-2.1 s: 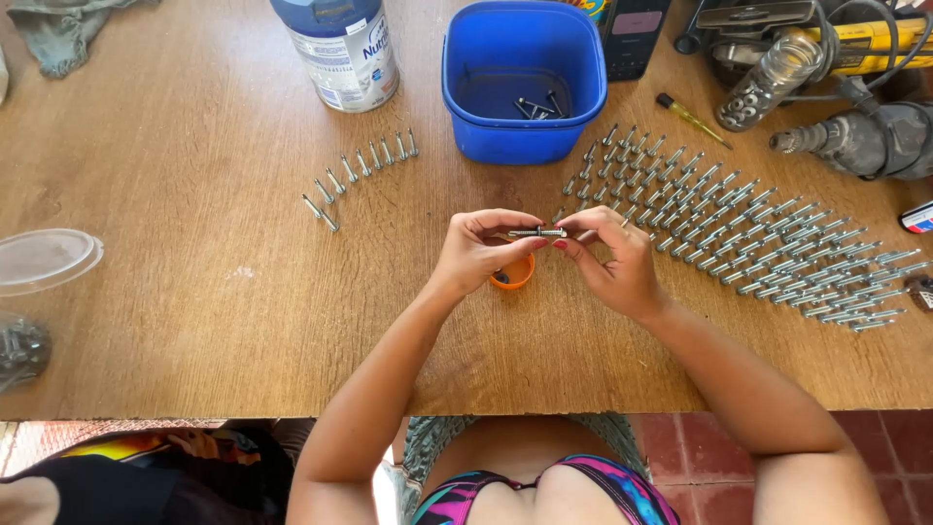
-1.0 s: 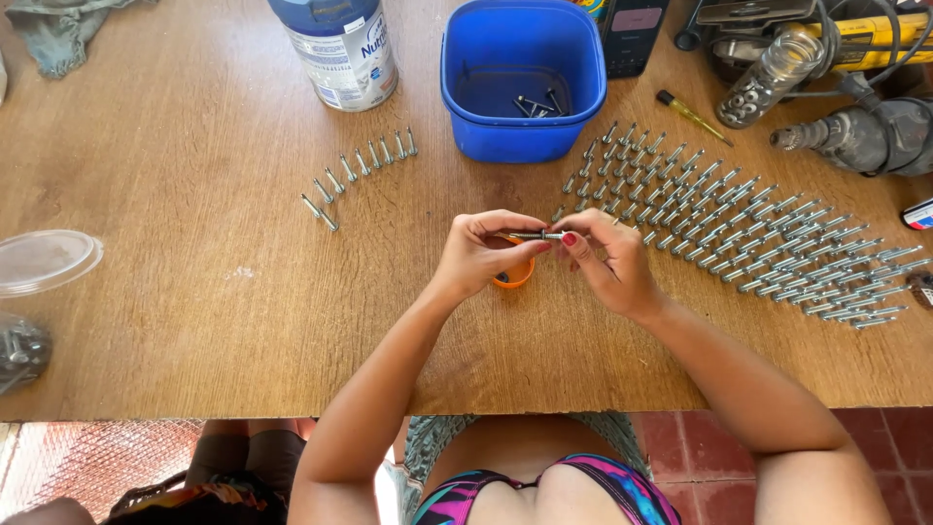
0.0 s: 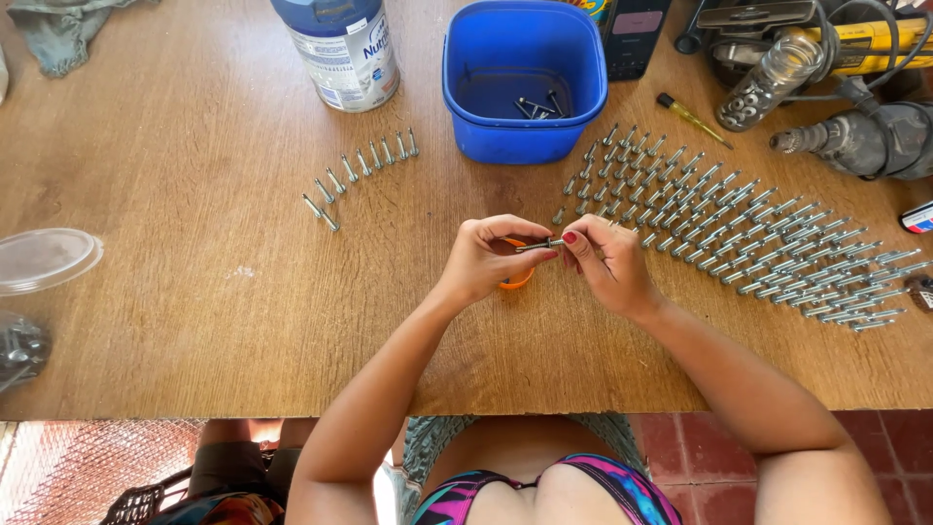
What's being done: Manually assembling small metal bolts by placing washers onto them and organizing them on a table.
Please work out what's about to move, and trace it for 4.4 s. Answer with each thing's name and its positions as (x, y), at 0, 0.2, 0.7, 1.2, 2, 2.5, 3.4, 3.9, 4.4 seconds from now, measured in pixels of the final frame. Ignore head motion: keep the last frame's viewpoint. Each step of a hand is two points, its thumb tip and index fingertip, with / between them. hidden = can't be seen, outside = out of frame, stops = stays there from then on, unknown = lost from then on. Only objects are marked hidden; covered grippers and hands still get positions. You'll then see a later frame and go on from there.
right hand: (568, 229)/(563, 253) (571, 227)/(571, 270) (566, 232)/(561, 233) (572, 228)/(564, 260) (551, 246)/(541, 245) (548, 256)/(537, 248) (542, 261)/(546, 253) (550, 250)/(541, 246) (554, 248)/(539, 245)

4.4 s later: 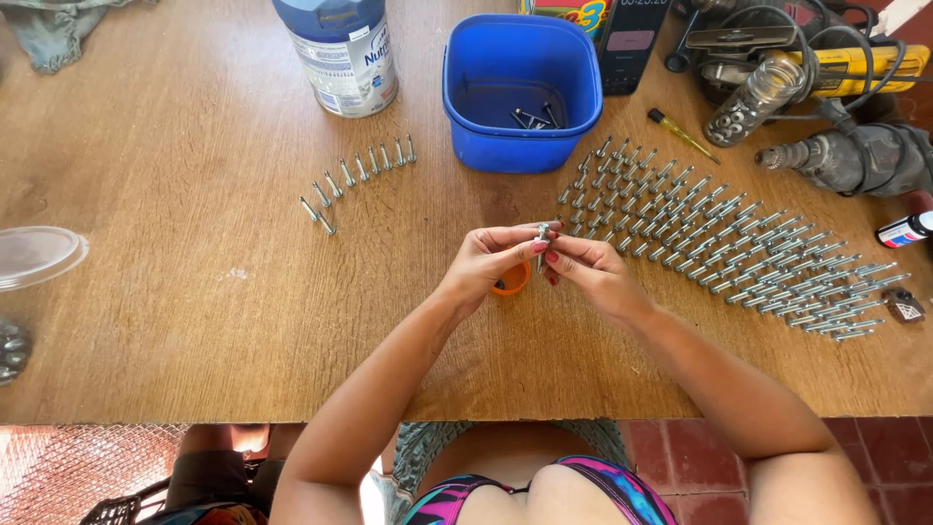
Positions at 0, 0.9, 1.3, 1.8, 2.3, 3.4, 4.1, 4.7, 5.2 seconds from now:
right hand: (547, 254)/(533, 252) (545, 257)/(533, 253) (538, 263)/(538, 256) (535, 266)/(535, 260) (542, 258)/(531, 254) (533, 270)/(536, 259) (538, 270)/(534, 260) stops

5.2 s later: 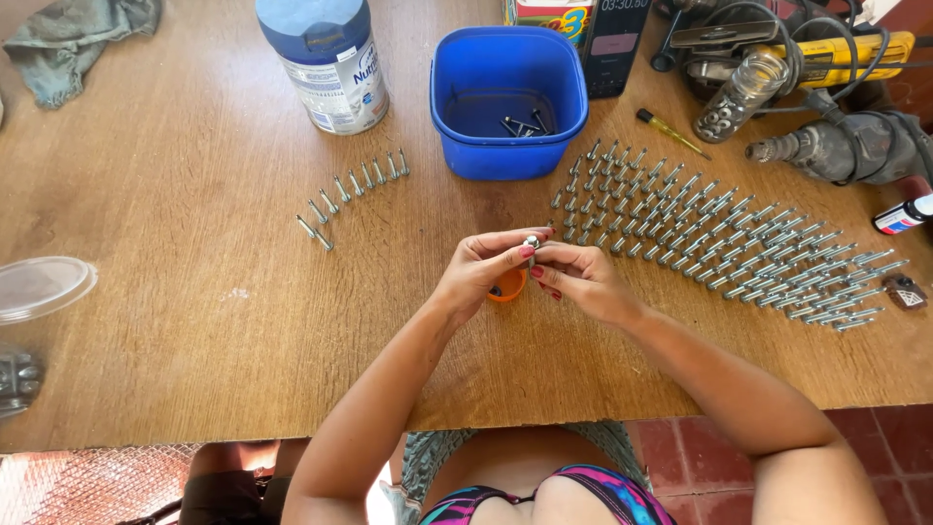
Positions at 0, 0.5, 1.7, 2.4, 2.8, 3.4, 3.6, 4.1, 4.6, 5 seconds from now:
silver bolt with washer: (532, 249) (534, 255) (537, 246) (535, 193) (494, 105) hidden hidden hidden hidden hidden
silver bolt: (322, 239) (322, 239) (322, 239) (322, 239) (322, 239) (322, 239) (322, 239) (327, 236) (493, 192) (555, 236)
left hand: (535, 248)/(542, 233) (540, 252)/(548, 238) (479, 286)/(483, 295) (514, 278)/(514, 274) (512, 271)/(519, 270) (518, 271)/(528, 274) (517, 264)/(527, 271) (504, 255)/(507, 271) (510, 230)/(501, 210) (533, 233)/(525, 213)
right hand: (533, 271)/(523, 266) (523, 279)/(522, 268) (536, 262)/(538, 254) (547, 206)/(539, 199) (507, 94)/(494, 94) (326, 215)/(310, 207) (310, 224)/(303, 220) (338, 241)/(334, 232) (492, 190)/(491, 178) (550, 241)/(540, 231)

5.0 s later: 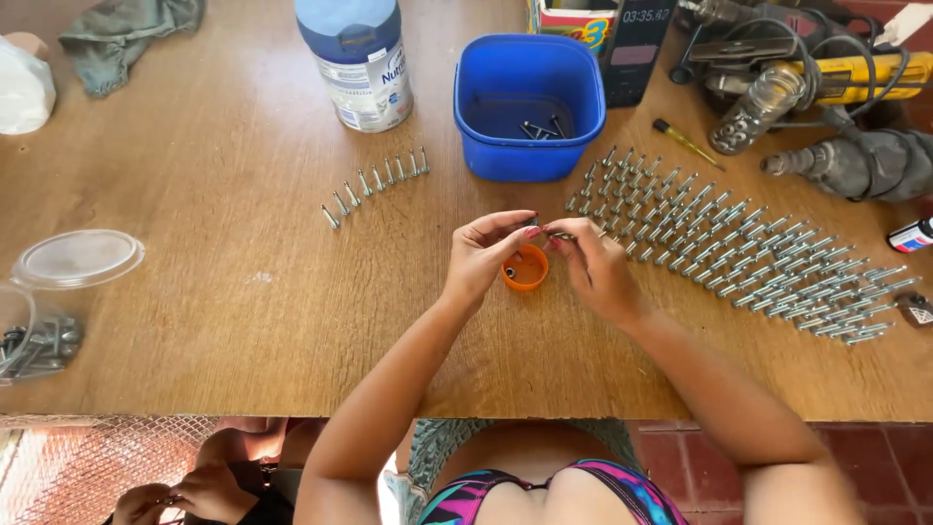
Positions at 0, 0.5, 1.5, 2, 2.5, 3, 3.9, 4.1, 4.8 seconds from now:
right hand: (555, 240)/(546, 230) (550, 246)/(548, 238) (570, 229)/(564, 215) (567, 234)/(572, 213) (567, 232)/(581, 213) (572, 229)/(574, 218) (573, 225)/(561, 253) (561, 237)/(565, 207) (573, 228)/(561, 228)

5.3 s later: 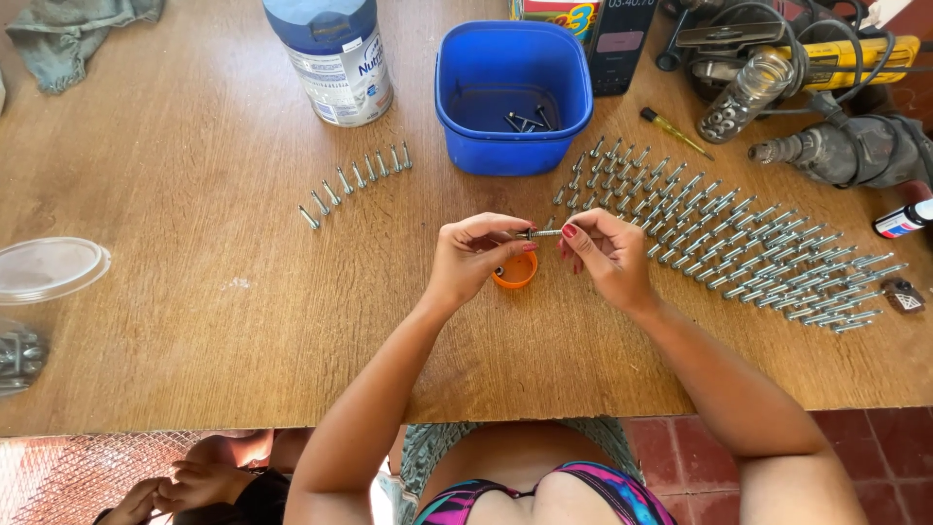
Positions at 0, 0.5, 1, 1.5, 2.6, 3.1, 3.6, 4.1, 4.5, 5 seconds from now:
right hand: (567, 225)/(561, 233) (556, 231)/(557, 213) (567, 219)/(561, 236) (555, 229)/(553, 217) (547, 239)/(556, 212) (560, 228)/(554, 240) (556, 234)/(554, 227) (552, 235)/(552, 217) (558, 230)/(552, 234) (552, 235)/(552, 221)

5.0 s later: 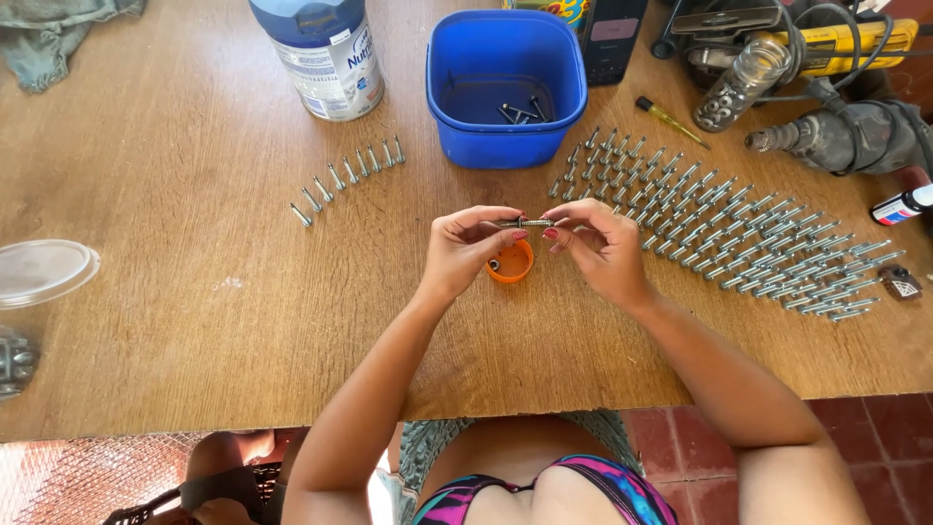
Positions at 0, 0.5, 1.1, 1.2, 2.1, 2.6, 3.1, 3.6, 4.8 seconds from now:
right hand: (549, 230)/(548, 215) (557, 222)/(548, 228) (546, 235)/(549, 211) (551, 237)/(550, 218) (552, 233)/(554, 207) (560, 220)/(550, 232) (555, 221)/(549, 221) (549, 227)/(550, 213) (560, 219)/(550, 238)

